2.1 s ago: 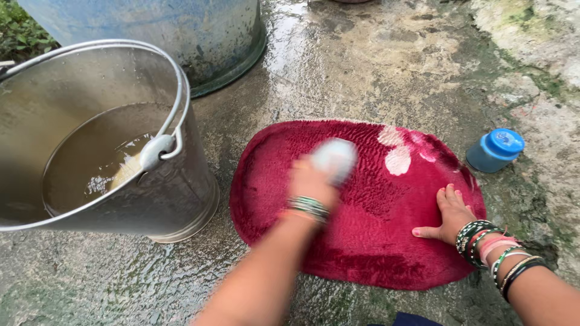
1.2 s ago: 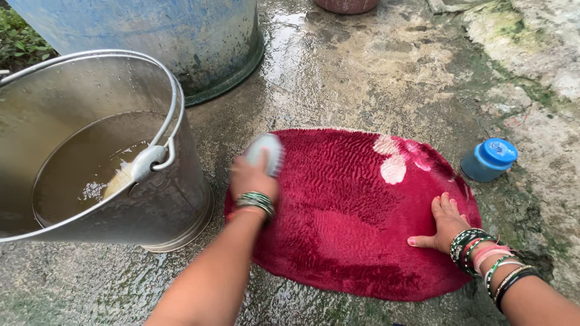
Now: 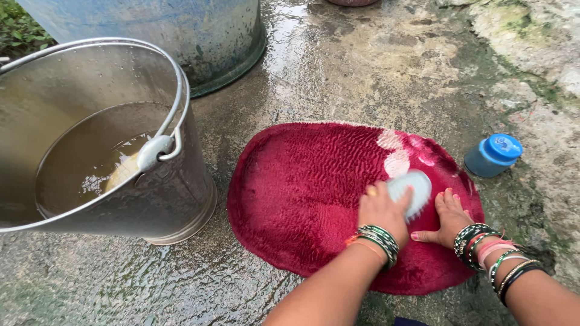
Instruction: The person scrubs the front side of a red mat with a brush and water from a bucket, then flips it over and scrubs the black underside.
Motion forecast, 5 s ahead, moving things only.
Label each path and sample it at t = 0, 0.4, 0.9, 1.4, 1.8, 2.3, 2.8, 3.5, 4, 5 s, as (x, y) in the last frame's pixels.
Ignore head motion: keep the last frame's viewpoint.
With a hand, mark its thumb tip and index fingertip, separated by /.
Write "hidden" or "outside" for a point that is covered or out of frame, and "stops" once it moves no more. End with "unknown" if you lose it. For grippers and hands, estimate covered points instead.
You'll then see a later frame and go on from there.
pale blue oval scrub brush: (408, 193) (258, 148) (395, 193) (329, 160) (312, 160) (405, 194) (266, 147) (259, 150) (372, 181) (256, 149)
left hand: (391, 211)/(403, 185) (266, 171)/(263, 140) (380, 216)/(392, 188) (328, 183)/(304, 172) (302, 184)/(311, 159) (389, 211)/(397, 182) (274, 166)/(263, 140) (265, 169)/(259, 143) (362, 191)/(360, 176) (268, 171)/(265, 144)
right hand: (413, 240)/(441, 192) (410, 240)/(440, 192) (413, 241)/(441, 193) (412, 239)/(440, 191) (412, 240)/(440, 192) (412, 241)/(441, 192) (412, 239)/(441, 192) (411, 240)/(440, 192) (412, 239)/(440, 192) (406, 239)/(426, 190)

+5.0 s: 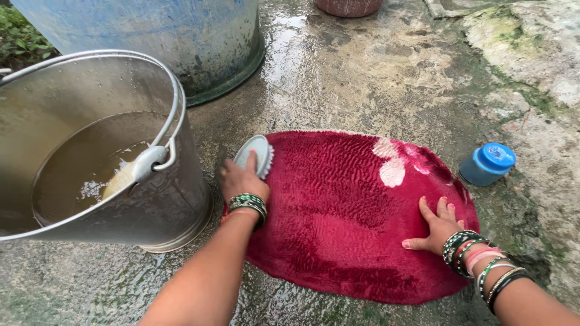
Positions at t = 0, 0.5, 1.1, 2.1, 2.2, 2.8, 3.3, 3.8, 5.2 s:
pale blue oval scrub brush: (254, 158) (360, 187) (400, 197) (330, 175) (277, 163) (353, 184) (366, 184) (254, 156) (282, 162)
left hand: (266, 179)/(263, 153) (350, 209)/(359, 182) (384, 217)/(390, 186) (320, 196)/(329, 172) (273, 178)/(275, 158) (341, 206)/(347, 184) (363, 198)/(350, 182) (257, 177)/(252, 148) (278, 175)/(271, 166)

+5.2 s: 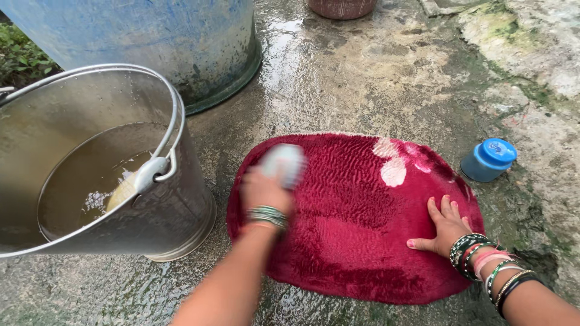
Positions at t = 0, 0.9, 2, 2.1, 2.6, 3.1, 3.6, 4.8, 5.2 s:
pale blue oval scrub brush: (281, 166) (251, 162) (402, 209) (390, 202) (322, 160) (262, 164) (401, 205) (291, 166) (350, 192)
left hand: (278, 179)/(271, 170) (254, 184)/(250, 155) (393, 230)/(398, 195) (375, 225)/(387, 198) (322, 189)/(310, 169) (260, 180)/(260, 160) (385, 226)/(396, 199) (294, 192)/(264, 180) (335, 213)/(337, 194)

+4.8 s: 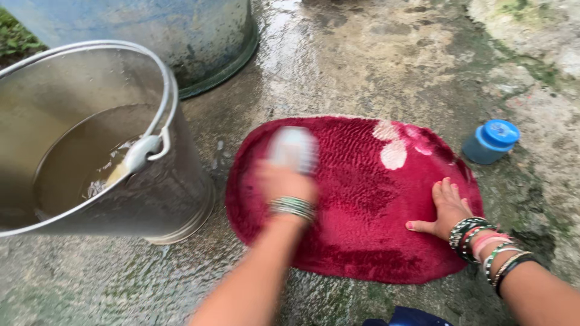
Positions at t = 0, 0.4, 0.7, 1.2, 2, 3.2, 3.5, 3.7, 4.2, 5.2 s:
pale blue oval scrub brush: (292, 151) (352, 177) (264, 150) (312, 157) (294, 153) (375, 172) (315, 155) (251, 147) (355, 174) (247, 150)
left hand: (295, 177)/(265, 166) (336, 198)/(339, 180) (272, 172)/(258, 145) (306, 179)/(309, 152) (288, 174)/(291, 158) (368, 191)/(374, 162) (307, 175)/(312, 155) (255, 168)/(250, 136) (345, 193)/(352, 172) (254, 171)/(249, 141)

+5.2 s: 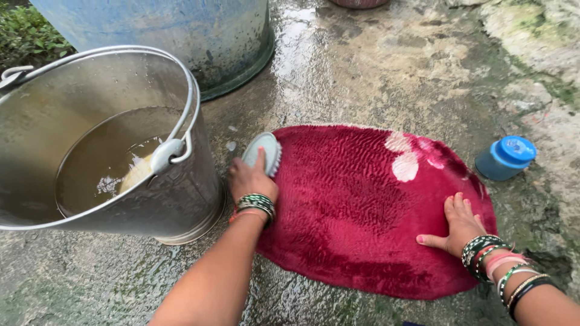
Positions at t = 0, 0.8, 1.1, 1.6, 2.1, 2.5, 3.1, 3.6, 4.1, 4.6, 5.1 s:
pale blue oval scrub brush: (261, 155) (267, 154) (407, 198) (267, 153) (368, 182) (308, 158) (261, 154) (392, 192) (375, 180) (249, 153) (380, 183)
left hand: (267, 176)/(264, 147) (269, 178)/(266, 147) (397, 223)/(402, 190) (271, 177)/(265, 148) (357, 206)/(367, 178) (308, 184)/(297, 158) (261, 174)/(255, 143) (379, 213)/(387, 185) (368, 203)/(345, 174) (255, 172)/(248, 143) (365, 194)/(370, 174)
right hand: (418, 242)/(451, 196) (419, 242)/(452, 196) (420, 241)/(452, 195) (418, 242)/(451, 196) (419, 242)/(452, 196) (420, 242)/(452, 196) (418, 242)/(451, 196) (421, 242)/(453, 196) (421, 241)/(452, 195) (420, 240)/(452, 195) (378, 179)/(406, 176)

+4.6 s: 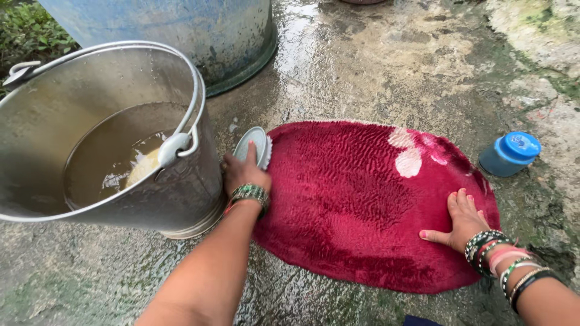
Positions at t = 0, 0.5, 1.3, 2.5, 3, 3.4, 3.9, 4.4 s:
pale blue oval scrub brush: (252, 149) (382, 180) (373, 166) (445, 184) (351, 194) (439, 185) (444, 189) (291, 185)
left hand: (258, 169)/(251, 140) (367, 192)/(372, 171) (319, 185)/(313, 162) (314, 168)/(310, 161) (311, 155)/(301, 156) (315, 156)/(307, 157) (314, 149)/(303, 151) (338, 148)/(318, 137)
right hand: (421, 237)/(453, 192) (380, 176)/(408, 173) (353, 184)/(394, 156) (424, 191)/(444, 172) (340, 214)/(350, 186) (417, 186)/(436, 172) (424, 202)/(434, 176) (305, 214)/(318, 197)

